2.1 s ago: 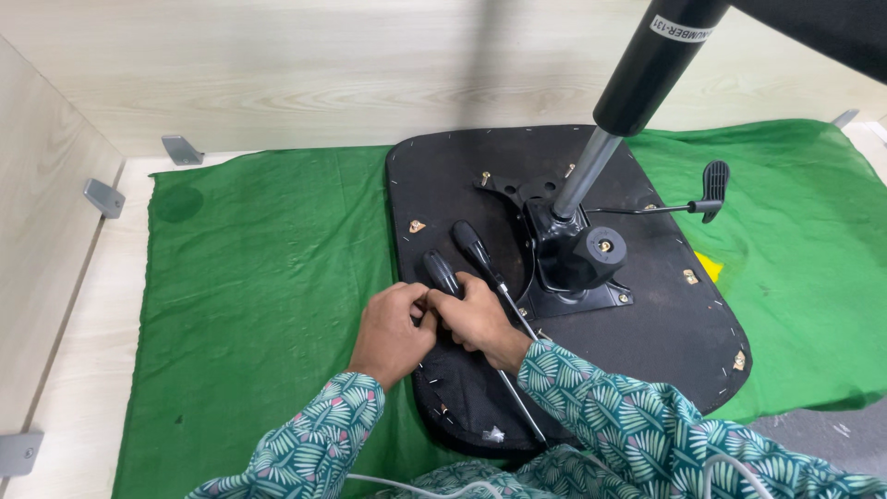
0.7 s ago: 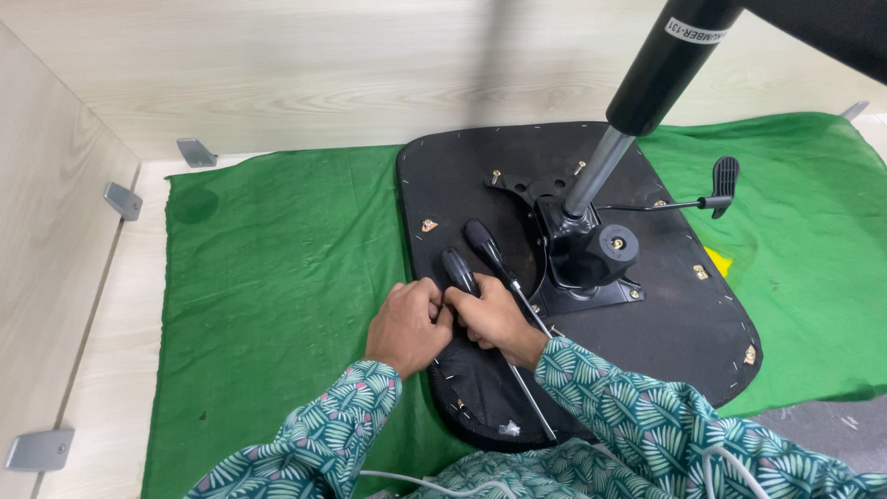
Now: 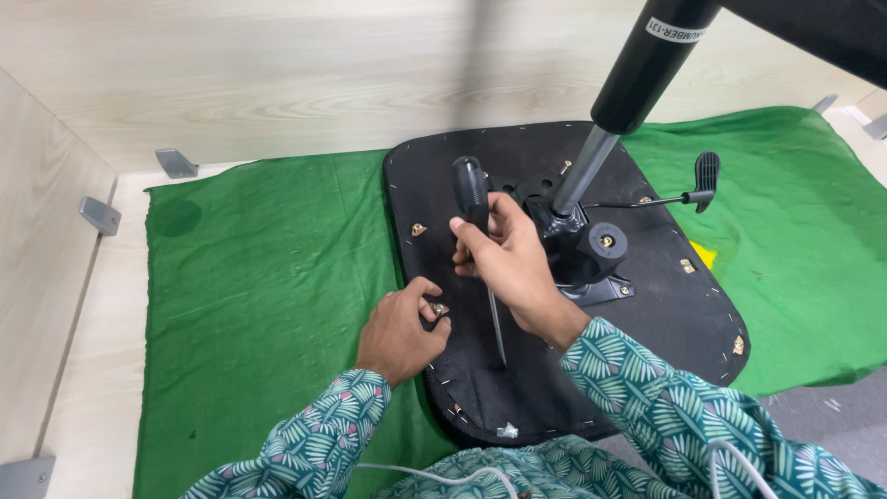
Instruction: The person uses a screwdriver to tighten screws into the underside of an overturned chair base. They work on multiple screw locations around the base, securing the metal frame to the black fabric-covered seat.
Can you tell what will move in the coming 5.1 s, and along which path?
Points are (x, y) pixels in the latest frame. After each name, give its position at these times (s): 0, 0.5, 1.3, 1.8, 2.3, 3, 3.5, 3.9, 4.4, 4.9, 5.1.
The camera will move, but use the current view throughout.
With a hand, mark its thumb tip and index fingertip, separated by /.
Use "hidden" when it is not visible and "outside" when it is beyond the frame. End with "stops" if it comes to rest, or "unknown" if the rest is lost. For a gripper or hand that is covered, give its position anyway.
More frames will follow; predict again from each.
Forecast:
black-handled screwdriver: (482, 249) (472, 218) (473, 228) (472, 233) (472, 228) (471, 227) (519, 242) (492, 327) stops
right hand: (453, 222)/(463, 217) (456, 201)/(483, 185) (456, 212)/(489, 190) (452, 220)/(483, 200) (460, 229)/(456, 180) (461, 235)/(460, 178) (477, 215)/(479, 200) (443, 300)/(452, 314) stops

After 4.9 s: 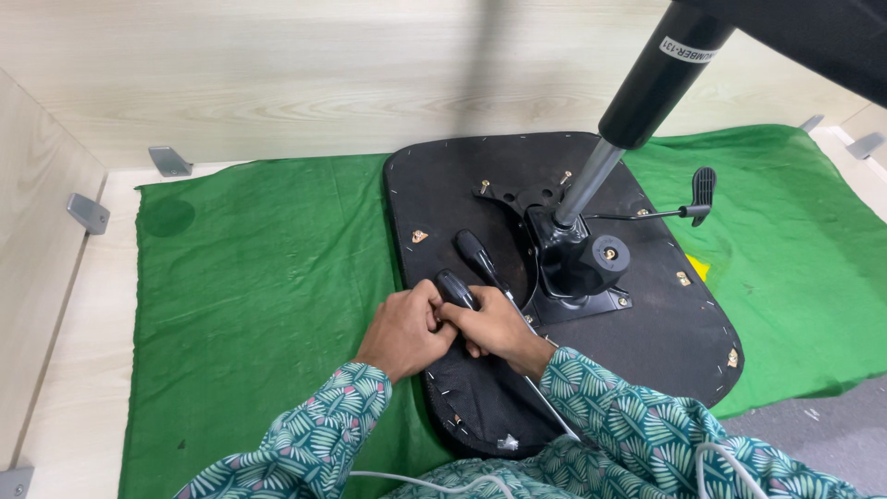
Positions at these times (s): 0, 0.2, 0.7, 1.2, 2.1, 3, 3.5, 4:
black-handled screwdriver: (493, 337) (494, 336) (495, 336) (487, 309) (494, 228) (495, 237) (486, 243) (476, 238)
right hand: (443, 311)/(448, 320) (442, 310)/(450, 321) (445, 309)/(449, 315) (447, 288)/(443, 281) (489, 191)/(492, 184) (491, 210)/(489, 192) (465, 245)/(470, 227) (453, 240)/(469, 202)

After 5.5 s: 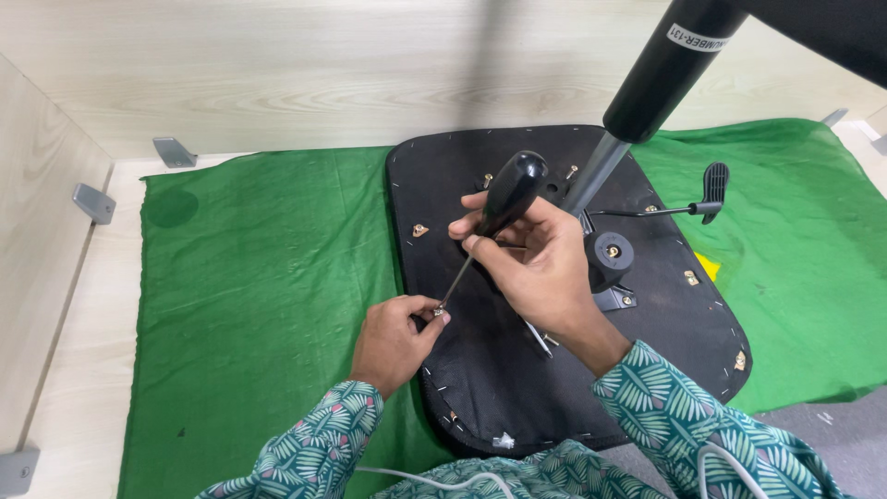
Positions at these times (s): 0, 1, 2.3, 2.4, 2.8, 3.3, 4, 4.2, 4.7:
black-handled screwdriver: (485, 230) (486, 229) (478, 235) (478, 228) (494, 271) (476, 334) (479, 337) (479, 338) (480, 312)
left hand: (445, 319)/(440, 307) (445, 318)/(441, 308) (447, 322)/(439, 313) (446, 320)/(438, 313) (448, 322)/(433, 312) (440, 326)/(440, 310) (429, 327)/(431, 315) (428, 329)/(432, 306) (435, 319)/(435, 305)
right hand: (473, 240)/(468, 207) (473, 236)/(470, 199) (461, 247)/(448, 200) (462, 235)/(450, 196) (451, 256)/(449, 252) (431, 308)/(448, 305) (428, 313)/(445, 312) (426, 317)/(448, 311) (451, 290)/(447, 298)

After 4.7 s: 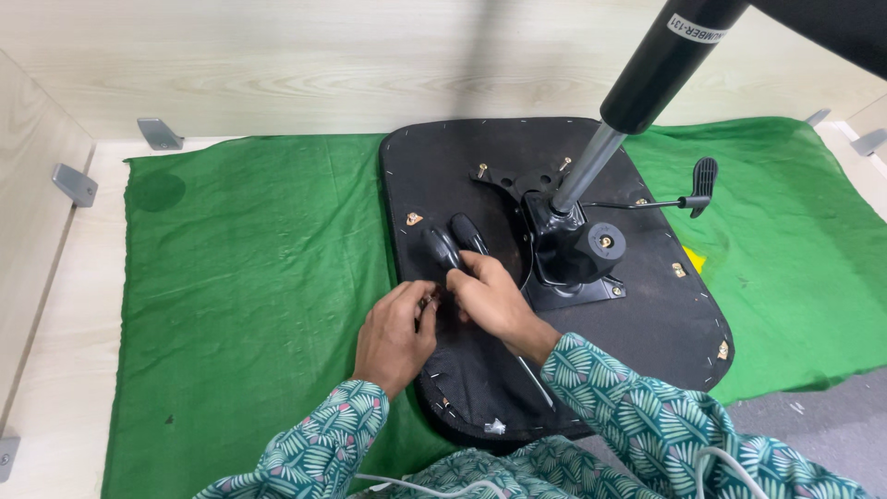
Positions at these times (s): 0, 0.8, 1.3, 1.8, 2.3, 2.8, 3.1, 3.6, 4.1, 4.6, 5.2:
black-handled screwdriver: (477, 299) (495, 195) (486, 210) (471, 214) (468, 226) (454, 222) (464, 204) (493, 193) (462, 302) stops
right hand: (448, 277)/(444, 285) (483, 188)/(498, 146) (466, 208)/(492, 187) (451, 221)/(455, 187) (425, 232)/(456, 213) (435, 232)/(430, 207) (445, 215)/(440, 203) (459, 184)/(464, 195) (424, 298)/(445, 298) (421, 292)/(444, 298) (424, 300)/(442, 301)

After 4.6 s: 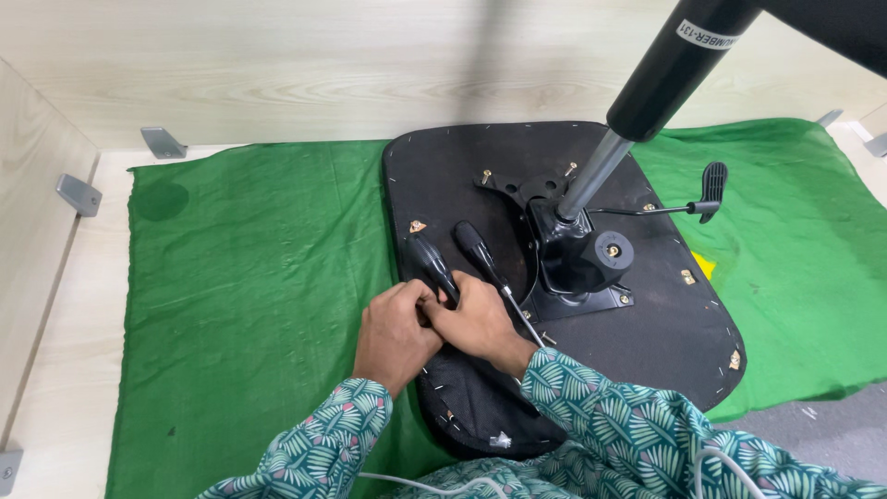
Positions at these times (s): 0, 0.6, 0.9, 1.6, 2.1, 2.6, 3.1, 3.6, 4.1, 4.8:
black-handled screwdriver: (464, 312) (463, 316) (462, 315) (465, 316) (480, 274) (504, 211) (492, 223) (475, 225) (473, 240) (472, 270)
right hand: (423, 301)/(446, 307) (426, 310)/(445, 310) (422, 312)/(443, 309) (427, 313)/(446, 310) (453, 245)/(457, 270) (495, 188)/(484, 193) (485, 206)/(475, 211) (461, 224)/(458, 211) (438, 248)/(464, 232) (449, 248)/(456, 264)

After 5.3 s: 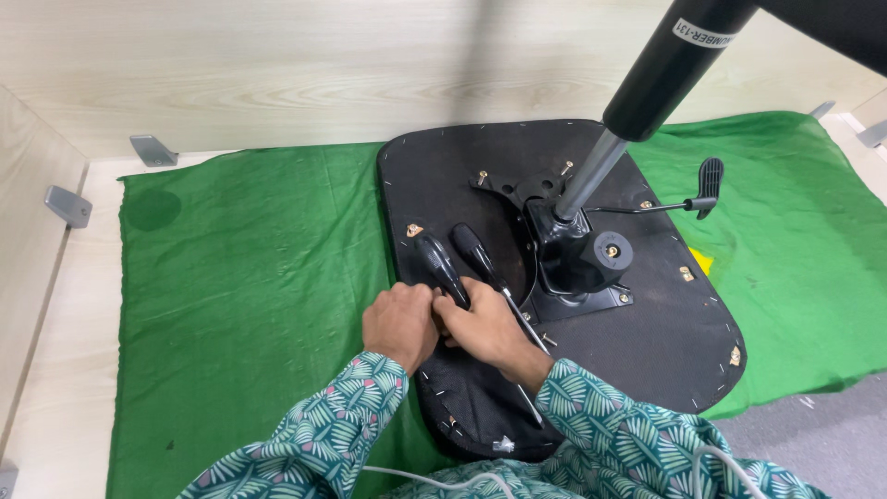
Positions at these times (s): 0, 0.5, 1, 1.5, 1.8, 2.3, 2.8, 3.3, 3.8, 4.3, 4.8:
black-handled screwdriver: (499, 284) (499, 284) (499, 284) (497, 278) (495, 268) (473, 227) (466, 254) (459, 272) (449, 277) (426, 274) (492, 257)
left hand: (437, 297)/(423, 308) (446, 318)/(429, 312) (443, 317)/(430, 309) (439, 328)/(427, 299) (434, 328)/(433, 303) (439, 327)/(438, 309) (440, 320)/(443, 302) (443, 315)/(438, 301) (439, 320)/(434, 317) (439, 320)/(428, 317) (437, 323)/(435, 297)
right hand: (437, 297)/(438, 307) (445, 291)/(442, 304) (441, 287)/(466, 276) (474, 278)/(493, 249) (467, 252)/(486, 229) (471, 222)/(485, 196) (465, 256)/(479, 223) (436, 285)/(454, 258) (433, 291)/(426, 269) (415, 283)/(425, 252) (463, 250)/(466, 247)

